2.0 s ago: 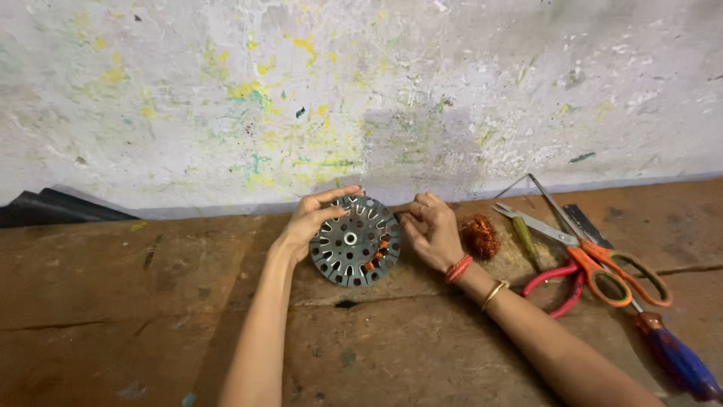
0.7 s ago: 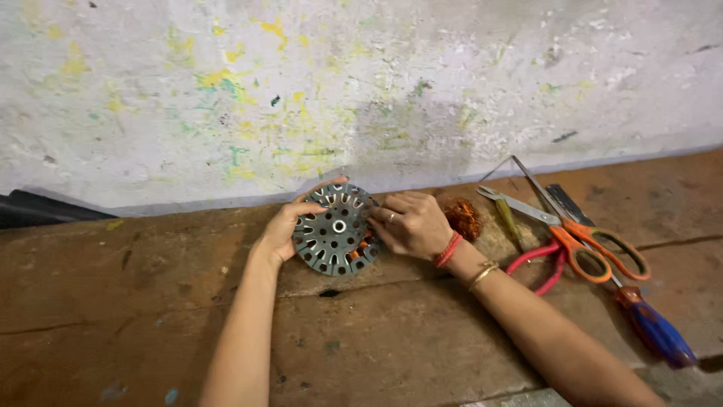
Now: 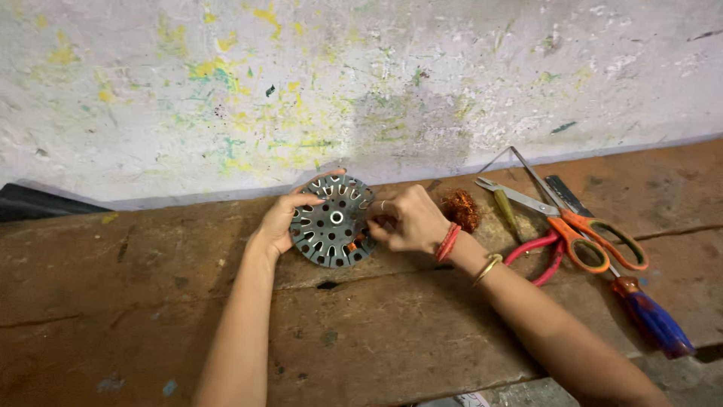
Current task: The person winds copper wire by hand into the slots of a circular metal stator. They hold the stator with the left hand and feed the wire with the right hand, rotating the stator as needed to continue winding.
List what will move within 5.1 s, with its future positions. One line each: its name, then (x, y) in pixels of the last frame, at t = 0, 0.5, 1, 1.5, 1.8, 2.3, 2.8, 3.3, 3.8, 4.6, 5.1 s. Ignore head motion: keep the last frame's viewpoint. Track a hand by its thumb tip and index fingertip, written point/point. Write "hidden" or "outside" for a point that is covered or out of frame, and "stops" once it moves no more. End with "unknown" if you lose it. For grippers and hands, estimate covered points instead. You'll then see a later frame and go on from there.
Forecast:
round slotted metal stator: (334, 220) (343, 221) (361, 217) (358, 220) (353, 222) (351, 225) (343, 230) stops
thin copper wire strand: (367, 224) (380, 223) (403, 216) (405, 223) (405, 228) (403, 229) (386, 238) (393, 233) (398, 224) (401, 196) (406, 219)
left hand: (321, 201)/(340, 174) (328, 201)/(350, 173) (347, 196)/(367, 168) (341, 200)/(362, 170) (335, 205)/(356, 175) (334, 206)/(356, 175) (326, 211)/(348, 181) (330, 198)/(350, 179) stops
right hand: (375, 223)/(372, 222) (392, 224)/(387, 220) (415, 219)/(409, 217) (418, 223)/(411, 220) (417, 232)/(409, 227) (414, 235)/(410, 231) (395, 238)/(395, 234) (407, 237)/(401, 231) (413, 227)/(409, 222) (417, 184)/(414, 187) (420, 216)/(420, 219)

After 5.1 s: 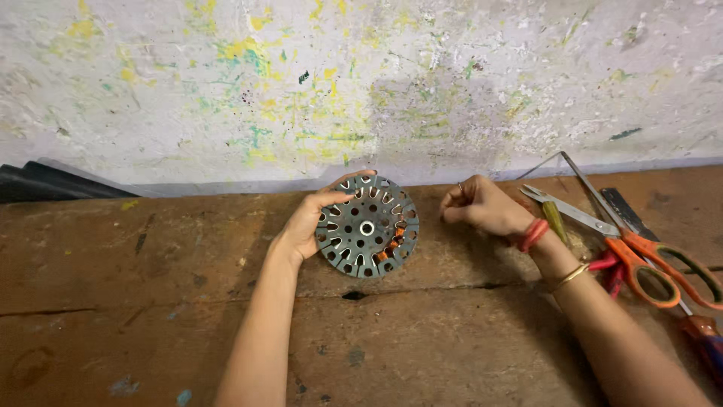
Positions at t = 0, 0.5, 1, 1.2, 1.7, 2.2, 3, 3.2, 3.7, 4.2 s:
thin copper wire strand: (430, 219) (416, 206) (419, 211) (416, 211) (415, 219) (413, 226) (420, 213) (419, 197) (424, 197) (404, 200)
right hand: (446, 217)/(445, 220) (435, 206)/(416, 179) (423, 212)/(422, 226) (428, 216)/(416, 216) (432, 220)/(425, 218) (428, 228)/(417, 226) (432, 210)/(429, 210) (435, 193)/(437, 194) (439, 186)/(437, 188) (420, 215)/(403, 182)

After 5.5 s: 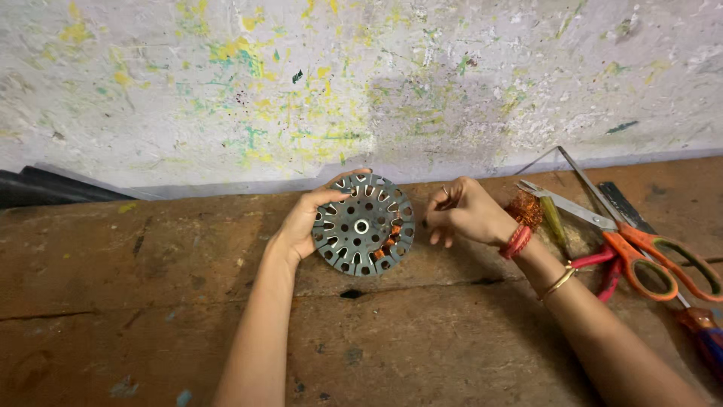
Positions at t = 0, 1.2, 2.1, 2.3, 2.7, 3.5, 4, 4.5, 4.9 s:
thin copper wire strand: (420, 220) (417, 218) (415, 211) (425, 213) (428, 206) (414, 210) (411, 198) (412, 208) (419, 218)
right hand: (429, 217)/(429, 225) (420, 221)/(408, 220) (427, 208)/(415, 214) (438, 207)/(435, 222) (441, 200)/(448, 199) (422, 218)/(413, 211) (420, 196)/(420, 199) (420, 208)/(420, 210) (434, 218)/(437, 225)

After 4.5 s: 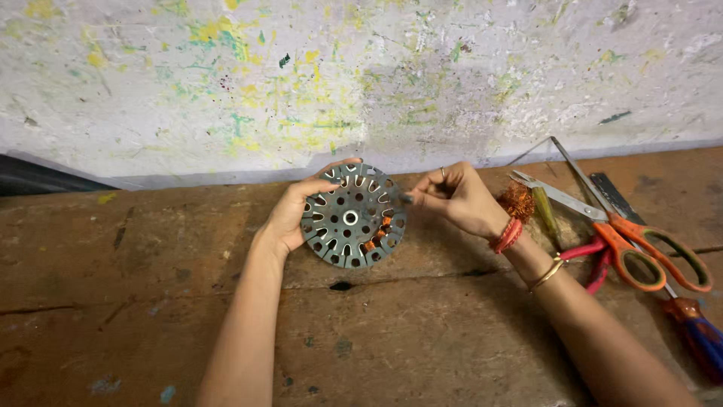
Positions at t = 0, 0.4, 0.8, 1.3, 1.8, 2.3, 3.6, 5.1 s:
thin copper wire strand: (404, 199) (411, 209) (414, 211) (414, 182) (418, 179) (410, 194) (402, 197) (410, 182)
right hand: (413, 199)/(412, 201) (426, 209)/(429, 216) (423, 211)/(428, 215) (426, 169)/(433, 174) (432, 165)/(441, 177) (422, 193)/(422, 165) (411, 199)/(406, 191) (421, 175)/(423, 170)

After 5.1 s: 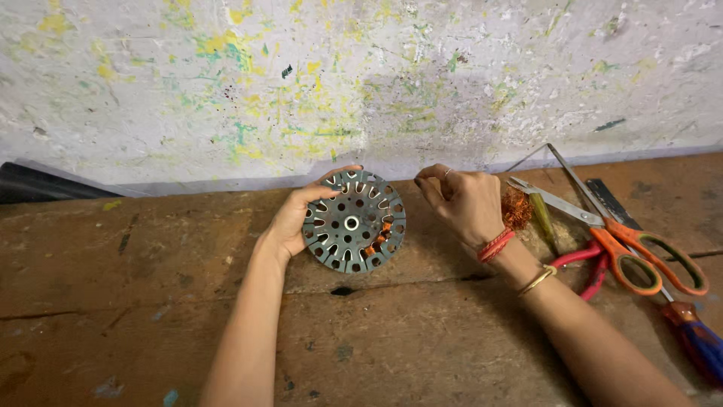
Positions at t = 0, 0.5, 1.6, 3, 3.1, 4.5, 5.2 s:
thin copper wire strand: (410, 189) (413, 188) (401, 213) (417, 186) (418, 189) (404, 203) (405, 204)
right hand: (420, 182)/(422, 176) (426, 178)/(423, 174) (409, 216)/(406, 211) (430, 174)/(433, 177) (434, 177)/(435, 181) (415, 203)/(421, 208) (415, 204)/(422, 207)

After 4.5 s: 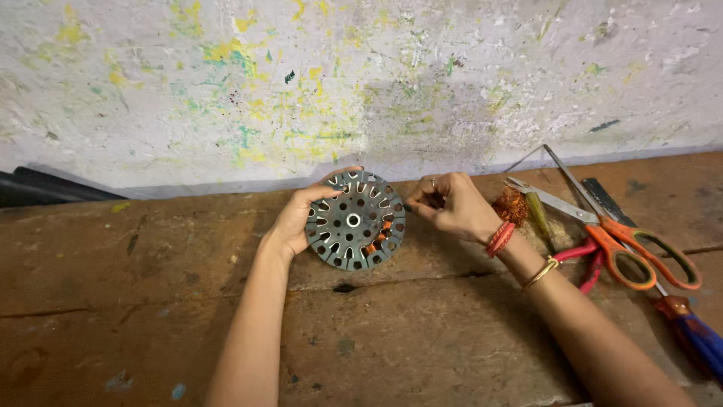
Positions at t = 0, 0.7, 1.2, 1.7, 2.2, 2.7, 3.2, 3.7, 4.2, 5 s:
thin copper wire strand: (404, 205) (406, 206) (409, 216) (410, 189) (408, 185) (419, 203) (408, 197) (404, 210) (405, 219) (409, 200)
right hand: (415, 205)/(421, 209) (415, 206)/(422, 209) (421, 219)/(417, 217) (421, 183)/(422, 178) (418, 181)/(420, 177) (433, 199)/(435, 199) (427, 211)/(409, 193) (415, 213)/(404, 202) (416, 220)/(409, 217) (424, 195)/(419, 196)

